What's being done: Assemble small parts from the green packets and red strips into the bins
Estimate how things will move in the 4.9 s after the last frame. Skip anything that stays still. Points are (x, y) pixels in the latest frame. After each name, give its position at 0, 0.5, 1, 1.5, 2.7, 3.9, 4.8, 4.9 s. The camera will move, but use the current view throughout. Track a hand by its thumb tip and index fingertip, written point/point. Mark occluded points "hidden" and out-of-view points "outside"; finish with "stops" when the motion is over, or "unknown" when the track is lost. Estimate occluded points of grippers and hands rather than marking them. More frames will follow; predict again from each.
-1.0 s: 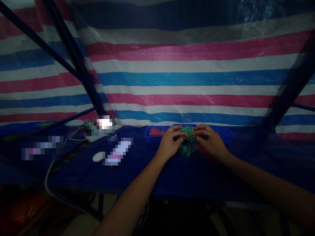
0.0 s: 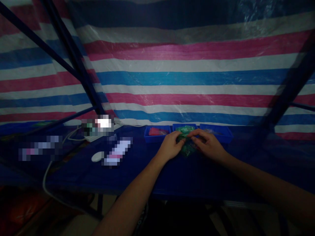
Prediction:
green parts packet: (187, 136) (186, 134) (200, 112) (187, 129) stops
left hand: (187, 140)/(187, 138) (187, 139)/(182, 126) (190, 151)/(189, 145) (184, 143)/(187, 143) (188, 149)/(187, 144) (190, 138)/(186, 130) stops
right hand: (193, 138)/(189, 137) (193, 137)/(189, 137) (198, 131)/(200, 116) (193, 140)/(190, 133) (194, 149)/(190, 146) (193, 139)/(193, 133) stops

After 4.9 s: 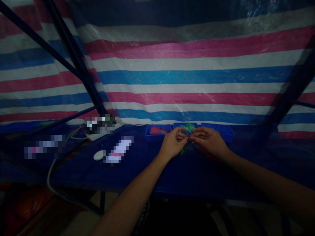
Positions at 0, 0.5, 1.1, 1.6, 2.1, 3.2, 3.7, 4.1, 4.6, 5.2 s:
small clear parts bag: (190, 139) (190, 139) (188, 138) (190, 138) (195, 136) (209, 129) hidden hidden hidden hidden
left hand: (189, 139)/(187, 131) (189, 139)/(187, 131) (186, 139)/(186, 133) (189, 139)/(186, 130) (192, 138)/(193, 133) (196, 153)/(195, 144) (189, 147)/(192, 145) (189, 149)/(193, 146) (187, 147)/(188, 142) (188, 149)/(187, 145)
right hand: (192, 138)/(193, 133) (192, 139)/(192, 133) (191, 140)/(191, 138) (192, 139)/(191, 134) (194, 136)/(196, 132) (211, 123)/(209, 120) (200, 134)/(198, 134) (196, 139)/(193, 139) stops

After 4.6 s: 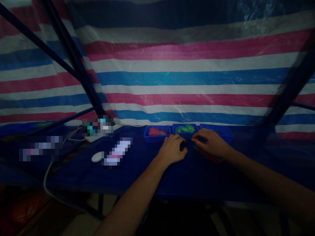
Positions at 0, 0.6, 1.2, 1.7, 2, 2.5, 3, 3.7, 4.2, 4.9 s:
small clear parts bag: hidden hidden (191, 152) (188, 142) (190, 140) (189, 140) (190, 138) (188, 139) (191, 139) (189, 142)
left hand: (186, 148)/(187, 143) (187, 150)/(187, 146) (191, 155)/(195, 152) (189, 145)/(189, 134) (190, 144)/(190, 134) (189, 144)/(188, 133) (189, 139)/(188, 131) (187, 135)/(188, 136) (192, 143)/(192, 137) (189, 141)/(192, 139)

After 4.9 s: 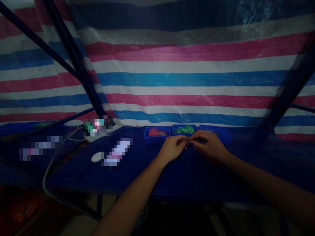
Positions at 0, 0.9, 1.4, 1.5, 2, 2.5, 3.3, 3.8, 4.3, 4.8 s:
small clear parts bag: (188, 143) (187, 141) (189, 134) (197, 127) (205, 129) (208, 131) (208, 131) (208, 131) (208, 131) hidden
pile of red-topped packets: (210, 156) (210, 156) (210, 156) (210, 156) (210, 156) (199, 153) (198, 156) stops
red-topped clear packet: hidden hidden hidden hidden hidden hidden hidden (189, 151) (192, 149) (192, 142)
left hand: (188, 142)/(192, 140) (188, 145)/(190, 134) (185, 133)/(186, 130) (187, 137)/(189, 136) (186, 148)/(190, 144) (184, 140)/(185, 129) (185, 145)/(189, 141) (184, 142)/(188, 140) (190, 148)/(194, 142) (189, 139)/(189, 138)
right hand: (192, 142)/(190, 141) (191, 142)/(188, 139) (193, 138)/(193, 132) (199, 131)/(199, 126) (206, 132)/(207, 130) (195, 153)/(192, 151) (195, 143)/(194, 145) (193, 157)/(190, 153) (196, 152)/(192, 152) (195, 140)/(193, 136)

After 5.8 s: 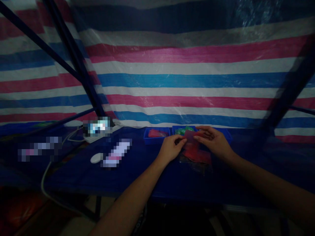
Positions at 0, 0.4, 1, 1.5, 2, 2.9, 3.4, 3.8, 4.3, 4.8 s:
left hand: (187, 140)/(188, 141) (187, 138)/(187, 140) (187, 137)/(187, 139) (190, 142)/(192, 140) (185, 139)/(192, 136) (189, 142)/(192, 141) (192, 145)/(191, 140) (187, 137)/(180, 130) (191, 143)/(191, 136) (189, 141)/(184, 132)
right hand: (196, 138)/(196, 129) (197, 137)/(197, 133) (197, 136)/(198, 132) (198, 136)/(198, 131) (196, 137)/(197, 133) (196, 139)/(196, 131) (197, 137)/(198, 135) (197, 136)/(199, 135) (193, 143)/(192, 136) (194, 140)/(194, 135)

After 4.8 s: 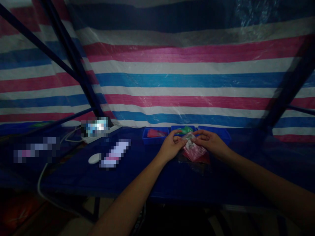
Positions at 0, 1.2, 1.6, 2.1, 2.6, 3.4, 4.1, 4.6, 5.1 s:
red-topped clear packet: (191, 146) (190, 139) (191, 134) (191, 133) (162, 130) (158, 134) stops
left hand: (188, 141)/(183, 132) (189, 140)/(187, 130) (190, 141)/(188, 130) (185, 136)/(175, 125) (156, 125)/(158, 123) (166, 134)/(160, 136) (188, 146)/(187, 132) (183, 142)/(189, 140) (186, 145)/(189, 141)
right hand: (193, 140)/(193, 135) (193, 142)/(192, 139) (197, 135)/(198, 134) (196, 134)/(196, 134) (195, 135)/(195, 138) (191, 161)/(187, 153) (197, 137)/(192, 141) (195, 143)/(189, 147) (192, 143)/(190, 137)

